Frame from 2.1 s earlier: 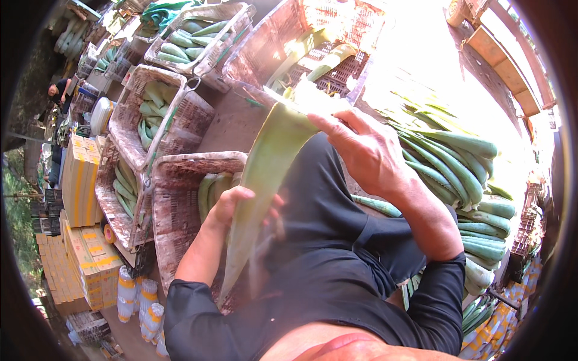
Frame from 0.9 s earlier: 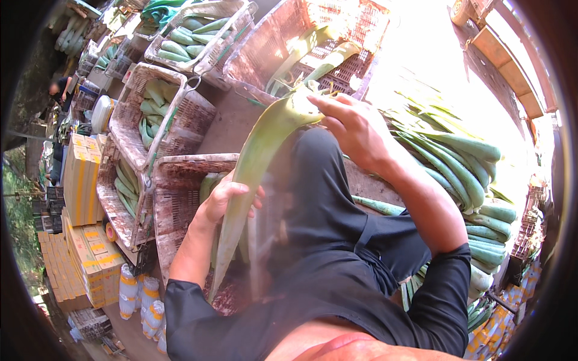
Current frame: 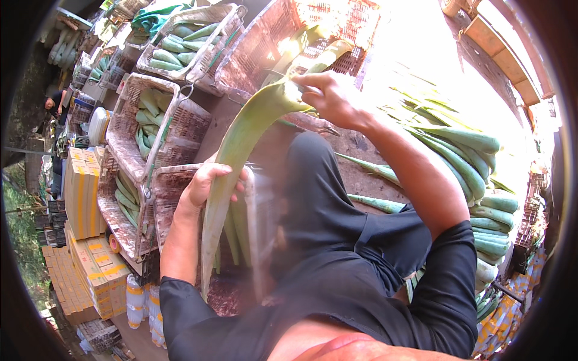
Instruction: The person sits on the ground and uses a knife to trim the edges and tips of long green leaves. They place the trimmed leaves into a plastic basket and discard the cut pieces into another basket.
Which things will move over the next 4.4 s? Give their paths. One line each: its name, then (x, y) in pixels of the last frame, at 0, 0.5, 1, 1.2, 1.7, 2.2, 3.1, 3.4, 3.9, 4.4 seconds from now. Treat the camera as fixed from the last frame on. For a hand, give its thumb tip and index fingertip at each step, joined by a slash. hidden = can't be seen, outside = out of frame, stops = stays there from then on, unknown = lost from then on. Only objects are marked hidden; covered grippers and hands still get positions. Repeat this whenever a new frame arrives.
curved knife with wooden handle: (291, 78) (289, 72) (307, 84) (303, 81) (303, 58) (374, 81) (292, 96) (335, 115) (338, 118) (345, 118)
long yellowish-green aloe leaf: (228, 162) (230, 155) (230, 147) (224, 141) (232, 106) (120, 55) (159, 84) (152, 114) (158, 149) (128, 200)
left hand: (230, 167)/(243, 153) (230, 161)/(241, 146) (232, 148)/(237, 134) (226, 144)/(232, 128) (238, 112)/(237, 93) (83, 57)/(94, 43) (151, 89)/(154, 70) (132, 137)/(133, 119) (137, 170)/(137, 152) (124, 208)/(116, 194)
right hand: (311, 94)/(299, 79) (303, 90)/(294, 76) (316, 95)/(310, 84) (316, 93)/(308, 83) (303, 79)/(301, 66) (362, 88)/(374, 72) (298, 116)/(295, 92) (330, 131)/(336, 106) (332, 135)/(341, 110) (338, 134)/(346, 110)

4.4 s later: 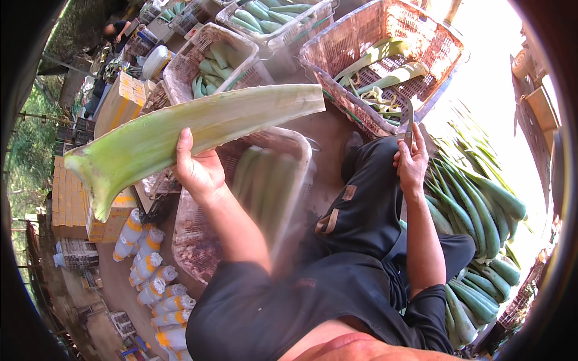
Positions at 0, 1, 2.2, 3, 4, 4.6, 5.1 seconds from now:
curved knife with wooden handle: (409, 132) (422, 134) (477, 268) (479, 282) (496, 198) (403, 81) (391, 105)
long yellowish-green aloe leaf: (190, 126) (253, 182) hidden hidden hidden hidden hidden
long green aloe leaf: (401, 226) (401, 226) (401, 226) (418, 231) (392, 46) (332, 61) (291, 45)
left hand: (184, 131)/(176, 116) (256, 199)/(246, 176) (423, 194)/(431, 189) (413, 228)/(411, 225) (363, 56)/outside (332, 49)/(333, 51) (305, 37)/(315, 36)
right hand: (400, 143)/(412, 125) (416, 139)/(428, 123) (476, 263)/(478, 271) (479, 281)/(478, 286) (483, 199)/(504, 198) (398, 107)/(407, 85) (385, 122)/(393, 102)

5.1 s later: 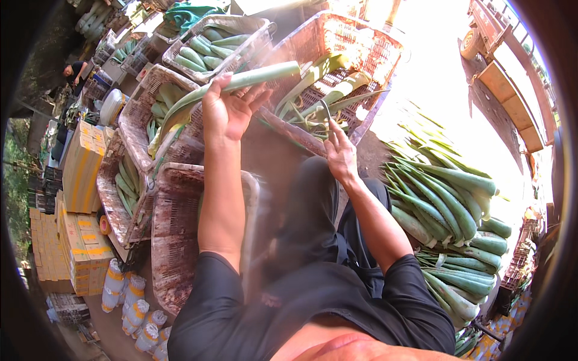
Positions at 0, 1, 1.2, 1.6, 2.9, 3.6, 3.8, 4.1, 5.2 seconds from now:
curved knife with wooden handle: (331, 123) (338, 137) (297, 146) (304, 153) (302, 112) (337, 123) (361, 135) (340, 148) outside
long green aloe leaf: (217, 88) (235, 184) (247, 195) (251, 200) (239, 162) (245, 94) (266, 109) (358, 106) (327, 355)
left hand: (228, 79)/(240, 74) (204, 173)/(250, 153) (228, 186)/(263, 171) (240, 195)/(269, 184) (241, 153)/(261, 146) (224, 63)/(258, 56) (242, 67)/(280, 61) (326, 60)/(347, 85) (316, 321)/(314, 328)
right hand: (327, 141)/(333, 120) (333, 152)/(336, 126) (320, 167)/(300, 146) (326, 170)/(292, 154) (314, 131)/(303, 111) (328, 132)/(332, 122) (339, 144)/(344, 141) (333, 164)/(350, 143) (322, 359)/(322, 357)

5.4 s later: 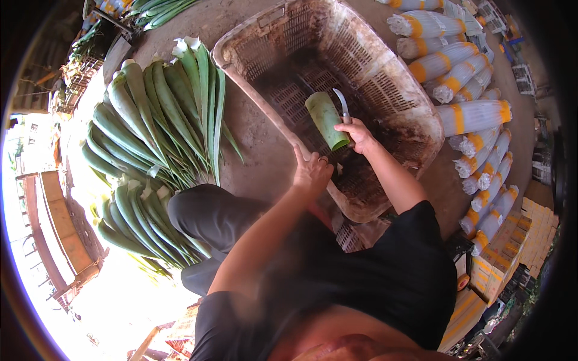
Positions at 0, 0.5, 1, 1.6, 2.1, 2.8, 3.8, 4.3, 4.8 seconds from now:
curved knife with wooden handle: (347, 118) (284, 104) (300, 119) (312, 145) (319, 135) (320, 121) (344, 178) (319, 186) (273, 195)
long green aloe leaf: (327, 121) (269, 108) (279, 117) hidden hidden hidden hidden hidden hidden
left hand: (321, 176)/(321, 171) (309, 199)/(312, 192) (318, 199)/(318, 193) (252, 249)/(238, 242) unknown
right hand: (335, 128)/(334, 123) (277, 115)/(278, 112) (292, 126)/(296, 121) (309, 160)/(305, 142) (312, 149)/(308, 131) (316, 125)/(318, 118) (336, 179)/(339, 174) (317, 190)/(319, 185) (269, 201)/(269, 195)

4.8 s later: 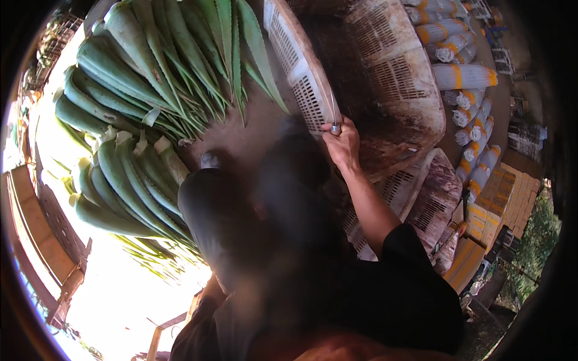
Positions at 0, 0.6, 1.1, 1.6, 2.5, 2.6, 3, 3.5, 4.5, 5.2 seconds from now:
curved knife with wooden handle: (336, 127) (417, 147) (402, 138) (395, 146) (354, 165) (357, 162) (368, 156) (354, 161) (357, 176) (303, 200)
long green aloe leaf: (116, 185) (116, 185) (136, 187) (135, 191) (83, 295) (93, 307) (79, 286) (99, 287) (126, 238) (141, 338)
right hand: (332, 134)/(330, 128) (399, 141)/(400, 133) (384, 135)/(385, 129) (378, 147)/(378, 142) (328, 170)/(326, 161) (331, 166)/(330, 158) (344, 162)/(344, 150) (339, 166)/(345, 145) (343, 184)/(349, 163) (296, 220)/(292, 184)

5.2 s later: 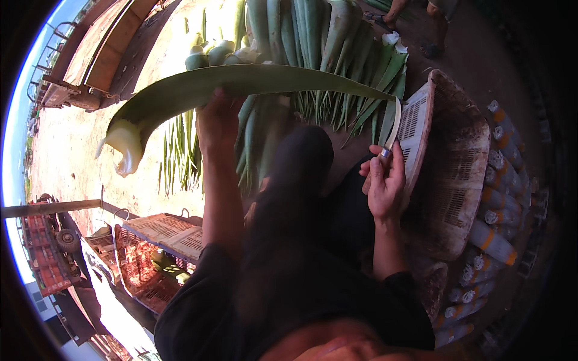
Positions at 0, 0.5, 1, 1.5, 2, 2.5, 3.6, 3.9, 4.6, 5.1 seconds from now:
curved knife with wooden handle: (387, 152) (160, 224) (147, 278) (207, 221) (164, 265) (171, 281) (183, 282) (188, 291) (230, 282) (190, 253)
long green aloe leaf: (221, 81) (129, 290) (171, 342) (181, 317) (200, 302) (219, 305) (229, 316) (230, 327) (219, 327) (179, 269)
left hand: (213, 93)/(212, 76) (134, 299)/(125, 296) (173, 346)/(167, 346) (176, 325)/(165, 311) (203, 315)/(203, 291) (224, 317)/(220, 295) (232, 325)/(221, 308) (234, 334)/(221, 318) (226, 329)/(208, 324) (160, 272)/(165, 248)
right hand: (373, 162)/(387, 140) (177, 239)/(154, 217) (171, 296)/(150, 280) (213, 235)/(203, 221) (178, 262)/(159, 268) (181, 267)/(170, 279) (196, 277)/(185, 279) (200, 282)/(191, 285) (233, 282)/(225, 279) (193, 268)/(186, 260)

